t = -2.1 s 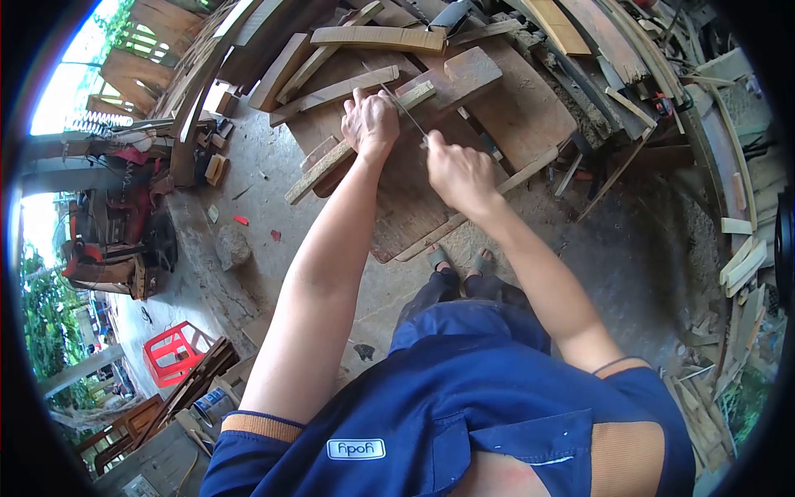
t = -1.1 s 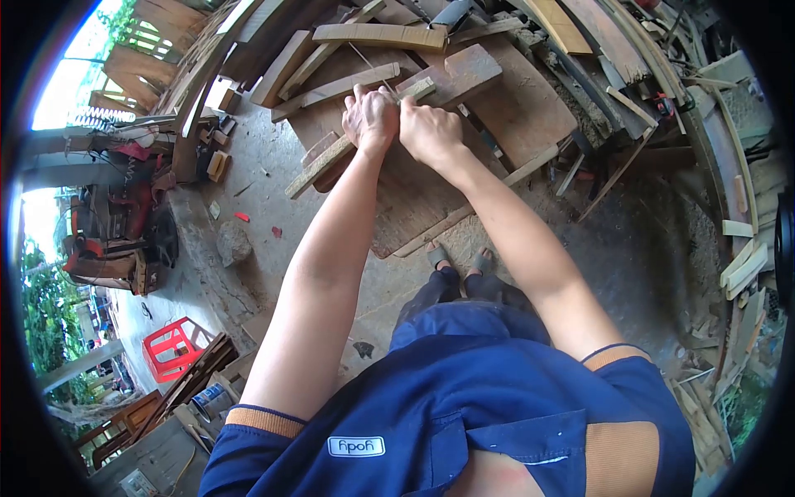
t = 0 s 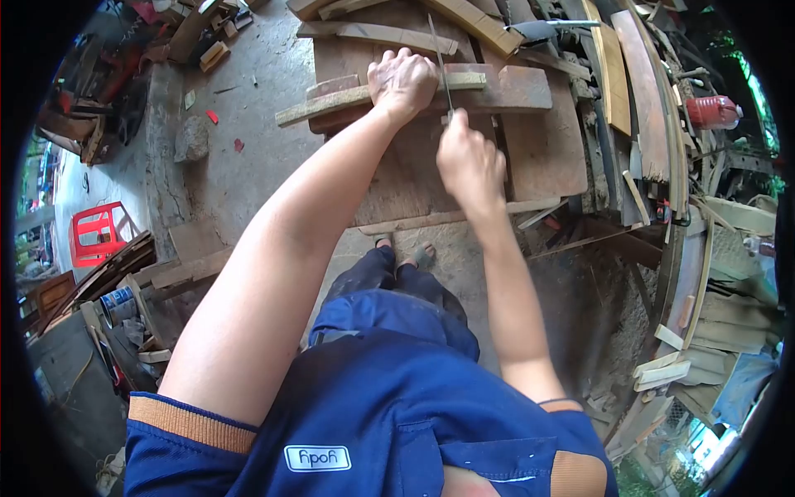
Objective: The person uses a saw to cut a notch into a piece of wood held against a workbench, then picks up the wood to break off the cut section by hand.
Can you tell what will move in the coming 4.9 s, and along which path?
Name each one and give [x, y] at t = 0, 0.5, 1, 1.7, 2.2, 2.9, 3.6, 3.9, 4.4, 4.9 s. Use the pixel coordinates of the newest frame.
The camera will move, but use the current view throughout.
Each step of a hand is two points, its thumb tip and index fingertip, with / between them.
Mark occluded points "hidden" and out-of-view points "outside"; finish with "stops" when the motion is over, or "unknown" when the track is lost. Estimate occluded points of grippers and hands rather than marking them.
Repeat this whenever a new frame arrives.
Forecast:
hand saw with narrow blade: [443, 75] [438, 47] [440, 59] [438, 50] [442, 62] [439, 51] [444, 75] [448, 89] [444, 75] [438, 49]
right hand: [456, 133]/[460, 131] [452, 97]/[455, 97] [452, 108]/[459, 108] [451, 99]/[457, 101] [454, 118]/[459, 117] [453, 100]/[456, 100] [454, 131]/[460, 129] [454, 132]/[457, 130] [454, 134]/[459, 130] [453, 101]/[455, 103]

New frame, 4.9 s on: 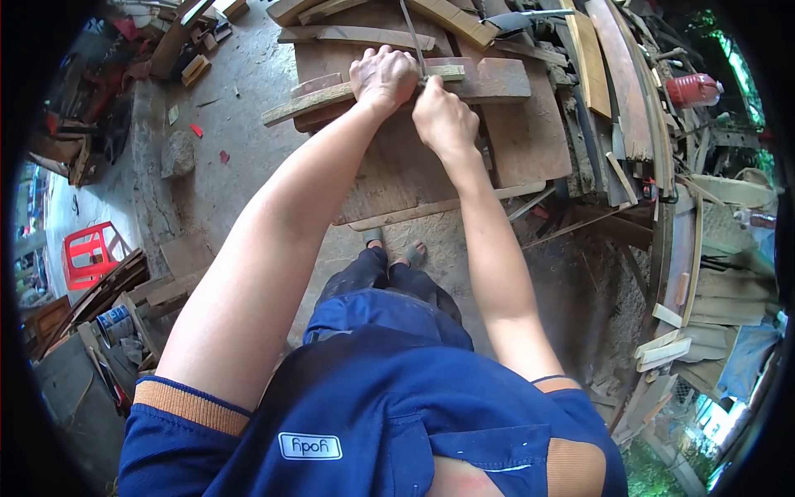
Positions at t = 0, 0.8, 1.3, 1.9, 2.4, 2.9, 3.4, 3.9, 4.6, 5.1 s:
hand saw with narrow blade: [416, 45] [419, 52] [418, 48] [426, 70] [423, 56] [423, 55] [427, 70] [430, 85] [429, 69] [432, 82]
right hand: [433, 93]/[435, 95] [433, 98]/[437, 98] [432, 97]/[436, 95] [436, 122]/[441, 121] [437, 110]/[441, 108] [437, 107]/[440, 105] [439, 125]/[442, 124] [438, 139]/[443, 136] [442, 122]/[446, 120] [442, 139]/[447, 138]

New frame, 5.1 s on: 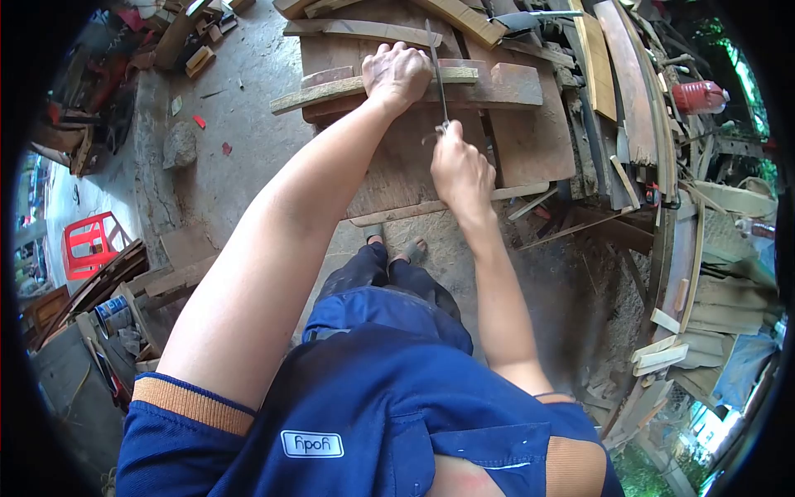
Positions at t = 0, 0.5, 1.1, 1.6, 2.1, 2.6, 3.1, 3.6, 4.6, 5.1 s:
hand saw with narrow blade: [439, 80] [438, 71] [433, 51] [438, 68] [442, 87] [440, 75] [434, 55] [435, 53] [440, 82] [436, 63]
right hand: [447, 137]/[452, 136] [449, 123]/[451, 124] [448, 104]/[450, 106] [449, 123]/[454, 123] [450, 139]/[453, 141] [451, 133]/[454, 132] [447, 103]/[450, 102] [447, 104]/[449, 103] [449, 143]/[452, 142] [448, 113]/[452, 112]

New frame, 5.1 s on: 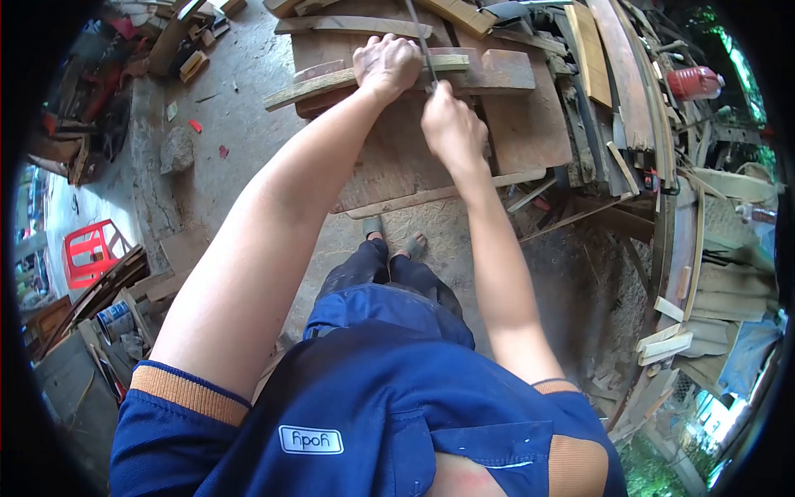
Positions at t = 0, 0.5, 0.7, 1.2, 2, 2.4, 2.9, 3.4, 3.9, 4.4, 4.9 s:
hand saw with narrow blade: [426, 52] [423, 42] [432, 63] [432, 69] [438, 72] [435, 65] [438, 76] [434, 64] [430, 43] [431, 44] [435, 60]
right hand: [439, 101]/[444, 100] [440, 92]/[444, 93] [442, 117]/[447, 115] [437, 124]/[442, 125] [446, 129]/[451, 128] [446, 121]/[450, 122] [444, 131]/[448, 131] [444, 116]/[447, 115] [441, 92]/[446, 92] [441, 91]/[445, 92] [444, 113]/[448, 115]

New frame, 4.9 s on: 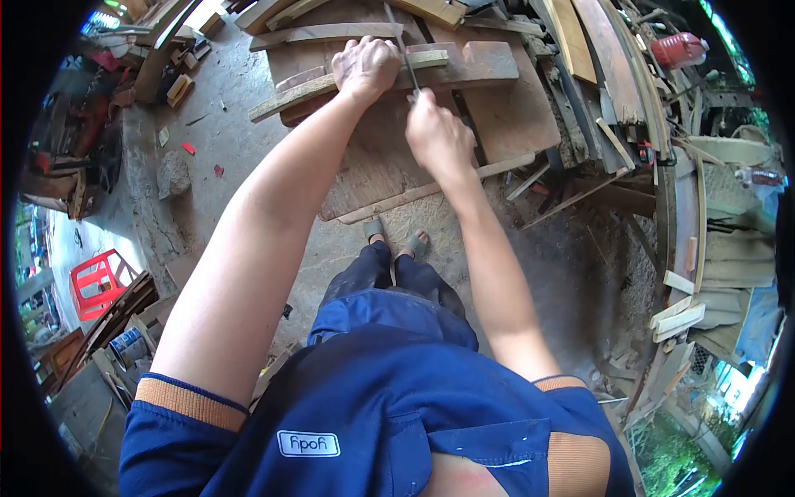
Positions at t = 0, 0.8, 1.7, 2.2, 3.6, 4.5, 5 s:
hand saw with narrow blade: [406, 57] [401, 46] [407, 58] [414, 84] [407, 57] [402, 42] [404, 45]
right hand: [422, 109]/[426, 110] [420, 95]/[424, 95] [421, 110]/[426, 110] [423, 134]/[428, 134] [424, 105]/[428, 104] [419, 86]/[423, 86] [420, 98]/[426, 99]

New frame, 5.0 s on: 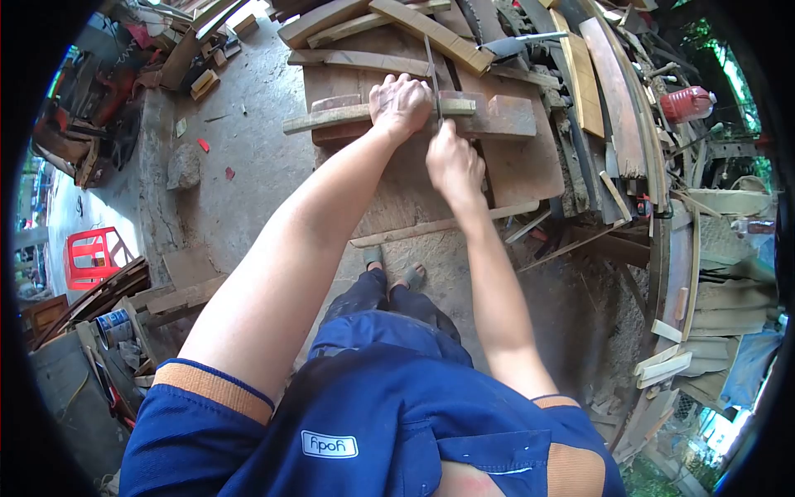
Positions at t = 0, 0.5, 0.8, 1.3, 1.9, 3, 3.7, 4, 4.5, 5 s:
hand saw with narrow blade: [436, 87] [443, 120] [442, 120] [535, 93] [436, 132] [401, 126] [400, 98] [398, 80] [402, 95] [406, 113]
left hand: [423, 88]/[414, 96] [422, 98]/[417, 100] [421, 94]/[417, 97] [433, 79]/[422, 86] [368, 101]/[356, 100] [391, 82]/[381, 91] [390, 80]/[379, 91] [390, 81]/[378, 93] [390, 73]/[378, 82] [392, 90]/[381, 98]
right hand: [443, 139]/[449, 141] [451, 164]/[461, 170] [450, 170]/[461, 174] [509, 154]/[503, 158] [430, 188]/[438, 191] [408, 173]/[413, 171] [407, 145]/[410, 144] [403, 128]/[405, 128] [413, 148]/[414, 145] [421, 162]/[423, 164]

